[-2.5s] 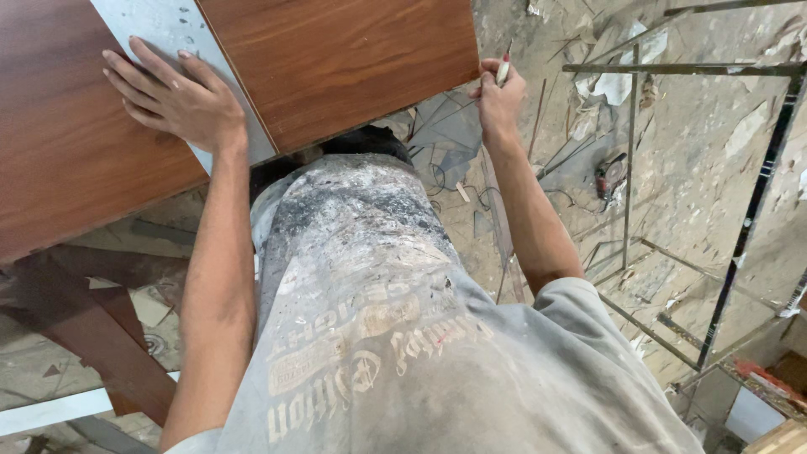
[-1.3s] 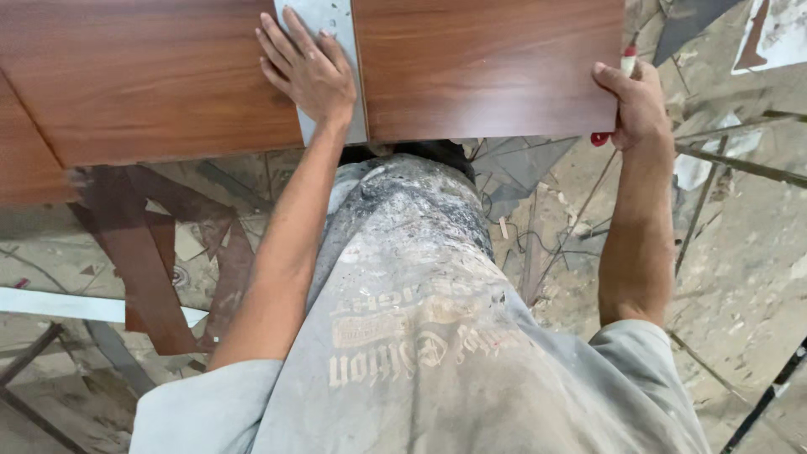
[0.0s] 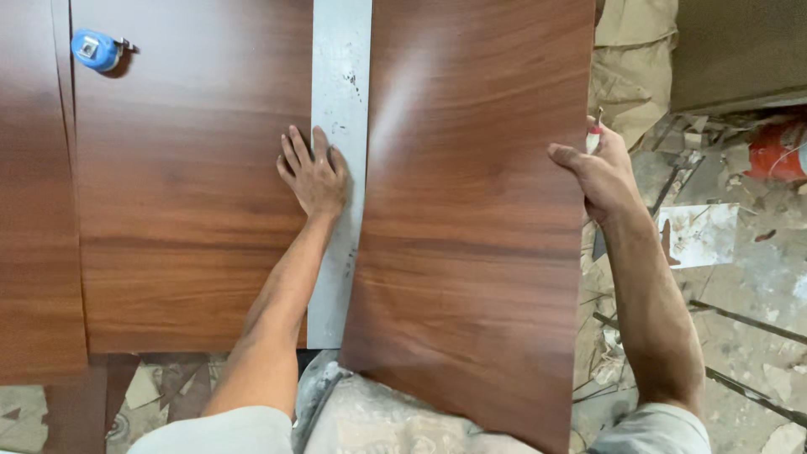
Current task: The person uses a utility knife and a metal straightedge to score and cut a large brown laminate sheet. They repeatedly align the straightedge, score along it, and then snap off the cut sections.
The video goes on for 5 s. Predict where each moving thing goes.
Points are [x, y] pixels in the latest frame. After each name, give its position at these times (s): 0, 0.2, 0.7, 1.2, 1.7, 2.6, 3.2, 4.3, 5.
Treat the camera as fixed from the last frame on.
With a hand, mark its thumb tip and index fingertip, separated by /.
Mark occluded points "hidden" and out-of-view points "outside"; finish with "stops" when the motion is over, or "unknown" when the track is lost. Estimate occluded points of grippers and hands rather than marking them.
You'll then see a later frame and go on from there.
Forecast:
red and white utility knife: [593, 139] [568, 133] [450, 132] [574, 229] [542, 273] [403, 265] [160, 297] [529, 333] [613, 302]
brown laminate panel: [473, 202] [454, 201] [425, 212] [474, 141] [460, 140] [245, 179] outside [194, 387] hidden
left hand: [332, 150]/[314, 129] [335, 152]/[317, 130] [341, 152]/[323, 129] [336, 141]/[313, 118] [408, 294]/[379, 266] [123, 359]/[124, 324] [60, 352]/[16, 374] [464, 300]/[459, 270] [483, 250]/[475, 230]
right hand: [551, 150]/[551, 129] [521, 143]/[523, 116] [422, 142]/[437, 108] [574, 220]/[580, 211] [536, 263]/[533, 261] [385, 258]/[386, 251] [129, 291]/[131, 292] [528, 331]/[526, 320] [623, 295]/[614, 291]

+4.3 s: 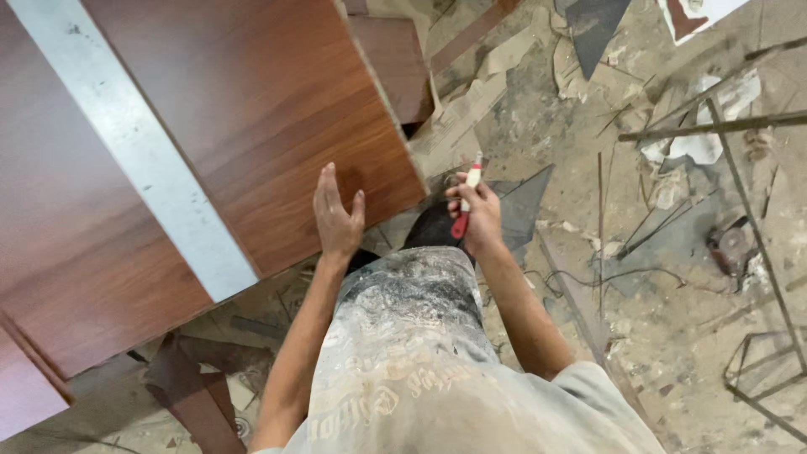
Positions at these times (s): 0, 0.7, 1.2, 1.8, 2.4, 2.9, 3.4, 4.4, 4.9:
red and white utility knife: [469, 192] [571, 105] [648, 26] outside outside outside outside outside outside
long metal straightedge: [126, 126] [126, 126] [126, 126] [126, 126] [126, 126] [126, 126] outside outside outside
left hand: [360, 192]/[329, 164] [375, 132]/[352, 115] [362, 85]/[327, 76] [301, 48]/[264, 36] [305, 12]/[268, 5] outside outside [93, 24]/[74, 22] [98, 35]/[84, 35]
right hand: [463, 190]/[461, 180] [578, 89]/[568, 91] outside outside outside outside outside outside outside

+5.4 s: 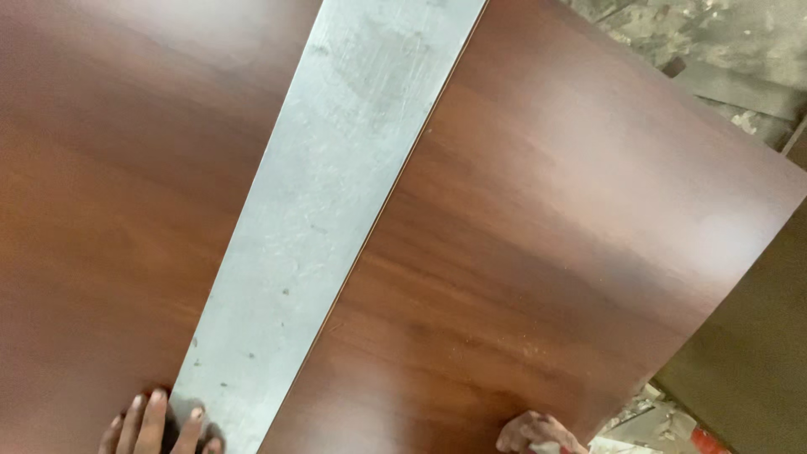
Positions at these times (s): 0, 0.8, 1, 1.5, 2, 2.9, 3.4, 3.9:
red and white utility knife: [547, 448] [508, 26] [501, 12] hidden hidden [355, 242] hidden hidden
long metal straightedge: [298, 258] [260, 333] stops
right hand: [548, 432]/[529, 405] [519, 14]/[503, 59] [506, 8]/[501, 39] [498, 27]/[495, 47] [439, 150]/[445, 187] [350, 255]/[355, 262] unknown

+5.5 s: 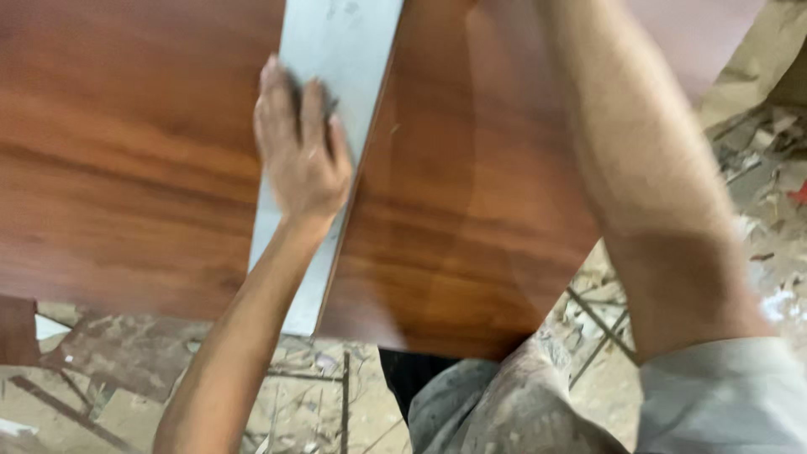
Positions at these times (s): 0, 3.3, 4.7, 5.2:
red and white utility knife: hidden [443, 292] [486, 314] [493, 316]
brown laminate panel: [473, 170] [473, 170] [473, 170] [352, 136]
left hand: [332, 117]/[313, 78] [291, 171]/[269, 143] [255, 173]/[195, 141] [261, 175]/[201, 144]

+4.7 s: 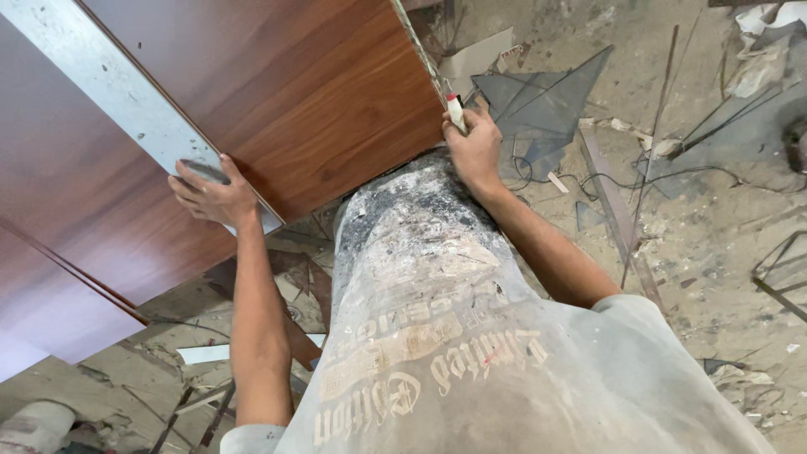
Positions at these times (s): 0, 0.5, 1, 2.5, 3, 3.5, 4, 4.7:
red and white utility knife: [455, 112] [464, 108] [420, 72] outside outside outside outside [289, 8]
brown laminate panel: [290, 82] [296, 83] [291, 92] outside [100, 118] [127, 6] outside outside
left hand: [223, 158]/[175, 165] [225, 156]/[180, 165] [182, 152]/[149, 163] [132, 19]/[102, 11] [137, 2]/outside outside [255, 125]/[228, 115] [66, 296]/[53, 286]
right hand: [447, 120]/[449, 113] [456, 120]/[456, 112] [395, 94]/[403, 70] outside outside outside outside [247, 5]/[248, 1]

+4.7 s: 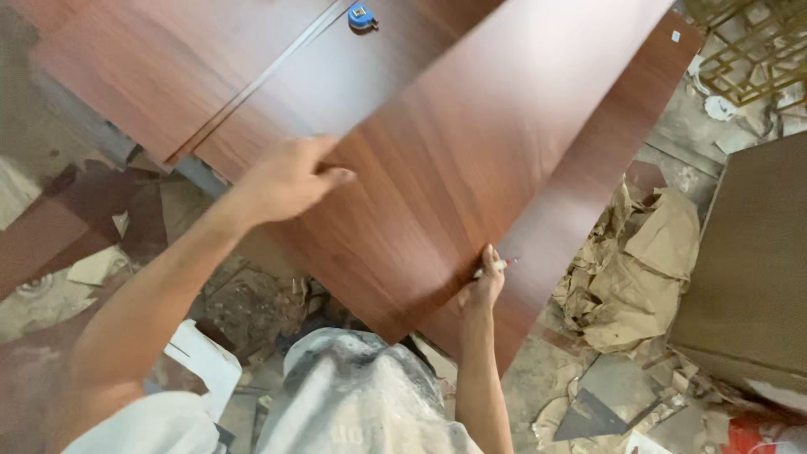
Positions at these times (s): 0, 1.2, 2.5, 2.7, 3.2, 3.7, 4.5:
red and white utility knife: [496, 266] [396, 308] [462, 434] outside [564, 447] [643, 385] [587, 146]
brown laminate panel: [479, 145] [209, 26] [410, 248] [410, 248] hidden hidden hidden
left hand: [350, 177]/[332, 156] [101, 93]/[86, 82] [422, 353]/[437, 336] [458, 347]/[465, 317] [462, 328]/[465, 309] [468, 329]/[472, 307] [530, 148]/[533, 125]
right hand: [490, 245]/[486, 242] [391, 289]/[388, 287] [452, 424]/[453, 417] [476, 450]/[473, 445] [572, 436]/[563, 435] [656, 375]/[637, 372] [598, 136]/[580, 145]

